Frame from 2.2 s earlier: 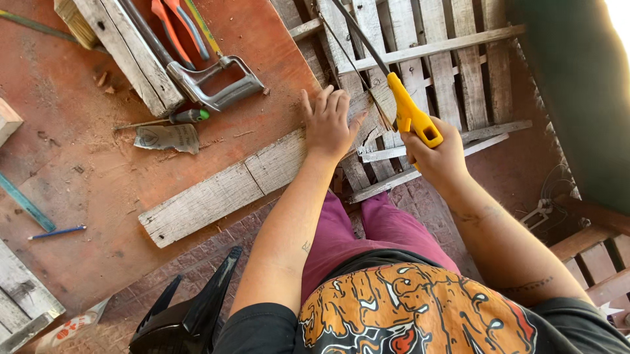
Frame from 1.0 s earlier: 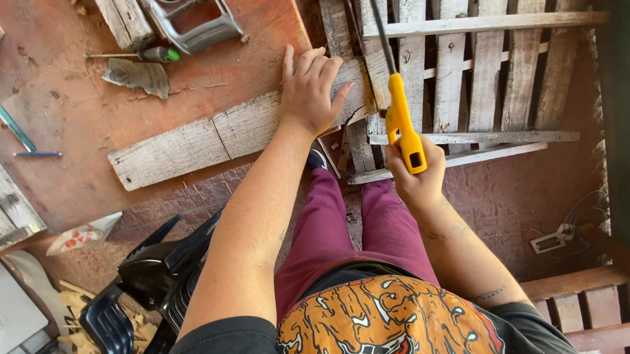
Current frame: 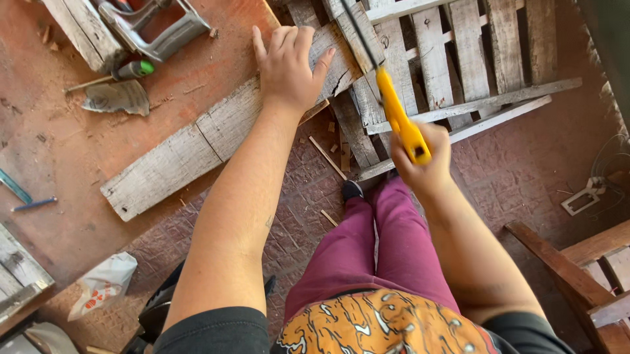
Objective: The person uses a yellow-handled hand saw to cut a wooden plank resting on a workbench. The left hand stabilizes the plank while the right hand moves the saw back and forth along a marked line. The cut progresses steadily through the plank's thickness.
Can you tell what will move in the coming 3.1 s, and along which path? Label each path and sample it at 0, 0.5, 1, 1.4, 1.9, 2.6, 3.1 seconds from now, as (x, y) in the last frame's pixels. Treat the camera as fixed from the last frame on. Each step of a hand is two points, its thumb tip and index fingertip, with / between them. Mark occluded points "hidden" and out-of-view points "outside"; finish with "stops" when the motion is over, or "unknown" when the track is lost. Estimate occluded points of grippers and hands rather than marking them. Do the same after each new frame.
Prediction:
yellow-handled hacksaw: (382, 75) (393, 100) (410, 125) (399, 110) (398, 127) (394, 119) (382, 105)
right hand: (393, 134)/(408, 154) (399, 154)/(411, 171) (415, 170)/(429, 188) (402, 158)/(407, 171) (404, 170)/(410, 183) (399, 164)/(402, 176) (393, 147)/(408, 162)

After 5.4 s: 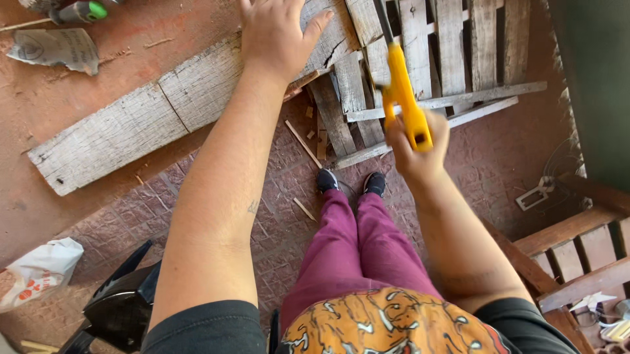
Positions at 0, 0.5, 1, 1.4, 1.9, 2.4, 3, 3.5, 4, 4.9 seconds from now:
yellow-handled hacksaw: (395, 52) (395, 26) (415, 111) (411, 109) (417, 127) (419, 155) (418, 152) (401, 120) (426, 179) (397, 37)
weathered white wooden plank: hidden hidden hidden (205, 83) (199, 91) (204, 89) (208, 87) (225, 71) (220, 74) (220, 71)
right hand: (398, 131)/(399, 148) (396, 124)/(394, 139) (406, 159)/(406, 178) (402, 164)/(405, 183) (410, 180)/(410, 193) (405, 201)/(406, 212) (409, 186)/(409, 196) (407, 155)/(408, 164) (429, 212)/(430, 215) (389, 101)/(389, 113)

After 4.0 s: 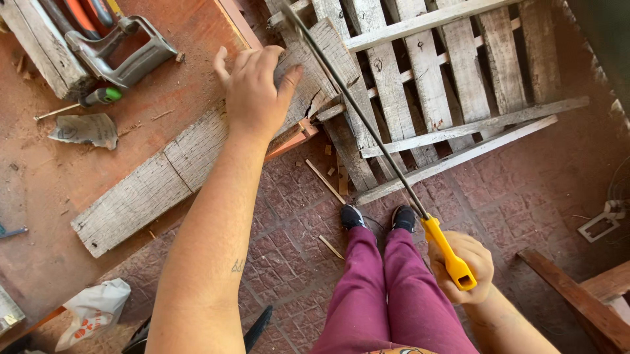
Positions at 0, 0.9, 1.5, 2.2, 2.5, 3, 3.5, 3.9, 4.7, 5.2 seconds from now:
yellow-handled hacksaw: (430, 223) (368, 86) (366, 94) (368, 114) (334, 108) (337, 59) (395, 121) (427, 166) (415, 154) (407, 151)
weathered white wooden plank: (207, 141) (207, 137) (211, 136) (224, 131) (225, 132) (215, 135) (210, 139) stops
left hand: (303, 63)/(284, 56) (299, 60)/(282, 57) (299, 54)/(283, 32) (304, 58)/(288, 41) (301, 62)/(282, 44) (329, 102)/(278, 34) (334, 99)/(281, 41) (335, 102)/(283, 41) (335, 95)/(281, 37) (331, 99)/(281, 44)
right hand: (437, 261)/(439, 265) (367, 150)/(372, 160) (368, 142)/(371, 150) (381, 153)/(386, 161) (364, 168)/(378, 166) (366, 138)/(379, 148) (409, 182)/(428, 201) (434, 222)/(440, 233) (419, 195)/(431, 212) (417, 208)/(425, 219)

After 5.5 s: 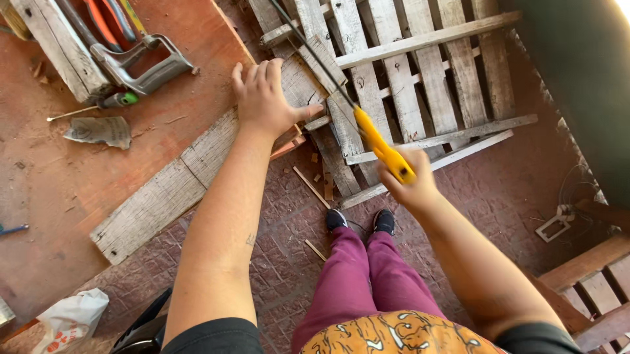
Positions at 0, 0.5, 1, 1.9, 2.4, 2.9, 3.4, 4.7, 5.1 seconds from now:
yellow-handled hacksaw: (359, 114) (342, 91) (352, 103) (355, 109) (347, 83) (345, 74) (392, 79) (409, 92) (407, 98)
weathered white wooden plank: (219, 148) (218, 145) (210, 152) (209, 154) (216, 144) (209, 150) (208, 166) (204, 158) (191, 143)
left hand: (322, 109)/(277, 62) (323, 107)/(279, 63) (314, 108)/(272, 64) (318, 109)/(272, 62) (323, 110)/(286, 63) (318, 114)/(278, 61) (307, 103)/(284, 59) (299, 123)/(289, 101) (290, 99)/(273, 78)
right hand: (374, 166)/(385, 177) (361, 147)/(371, 159) (364, 156)/(373, 167) (367, 163)/(375, 172) (365, 144)/(375, 154) (372, 157)/(382, 167) (422, 164)/(433, 182) (417, 199)/(426, 206) (418, 202)/(425, 207)

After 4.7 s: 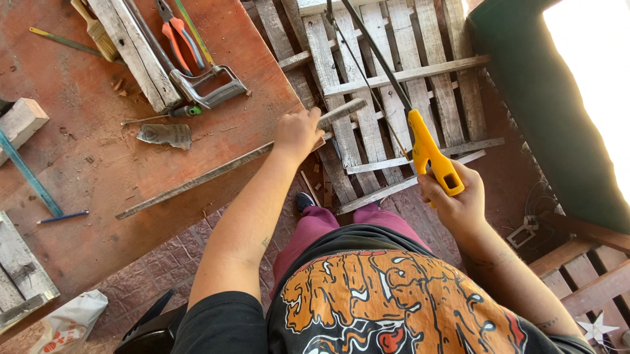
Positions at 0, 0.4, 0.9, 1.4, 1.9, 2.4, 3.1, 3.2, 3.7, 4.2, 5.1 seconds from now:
yellow-handled hacksaw: (414, 116) (413, 119) (393, 133) (368, 135) (375, 134) (343, 68) (374, 128) (380, 136) (324, 43) (382, 137) (379, 133)
weathered white wooden plank: (246, 159) (237, 147) (252, 138) stops
left hand: (322, 135)/(316, 118) (318, 116)/(304, 99) (326, 124)/(308, 83) (333, 131)/(315, 84) (337, 129)/(312, 78) (336, 127)/(313, 79) stops
right hand: (419, 182)/(424, 187) (419, 184)/(423, 188) (399, 187)/(404, 193) (379, 175)/(385, 180) (384, 178)/(390, 185) (353, 116)/(350, 118) (383, 172)/(391, 179) (389, 180)/(396, 187) (333, 84)/(340, 86) (390, 182)/(393, 186) (386, 175)/(391, 182)

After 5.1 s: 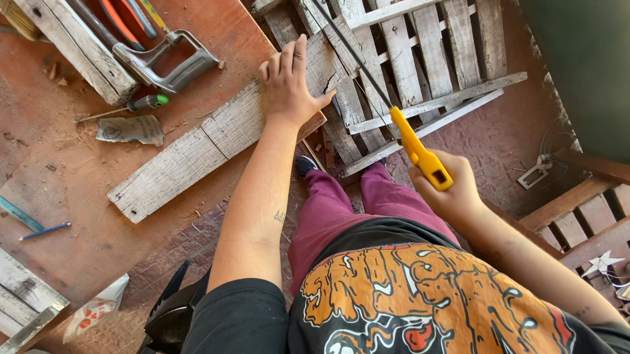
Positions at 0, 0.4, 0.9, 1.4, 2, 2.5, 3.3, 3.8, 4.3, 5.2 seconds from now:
yellow-handled hacksaw: (396, 113) (324, 13) (395, 115) (323, 14) (347, 49) (368, 97) (369, 129) (371, 114) (370, 105) (396, 105)
weathered white wooden plank: (237, 123) (237, 125) (239, 121) (238, 124) (242, 126) (242, 132) (250, 114) (254, 113) (250, 118) (241, 124)
left hand: (336, 93)/(301, 37) (335, 93)/(301, 38) (335, 90)/(300, 36) (335, 90)/(298, 36) (339, 91)/(295, 36) (326, 83)/(284, 33) (329, 94)/(308, 35) (329, 85)/(295, 33) (336, 85)/(300, 31) (336, 84)/(300, 30)
right hand: (408, 168)/(414, 175) (341, 69)/(346, 73) (408, 166)/(417, 177) (350, 84)/(357, 90) (367, 111)/(372, 116) (393, 143)/(398, 146) (382, 175)/(390, 170) (390, 159)/(395, 151) (383, 149)/(387, 140) (399, 143)/(402, 150)

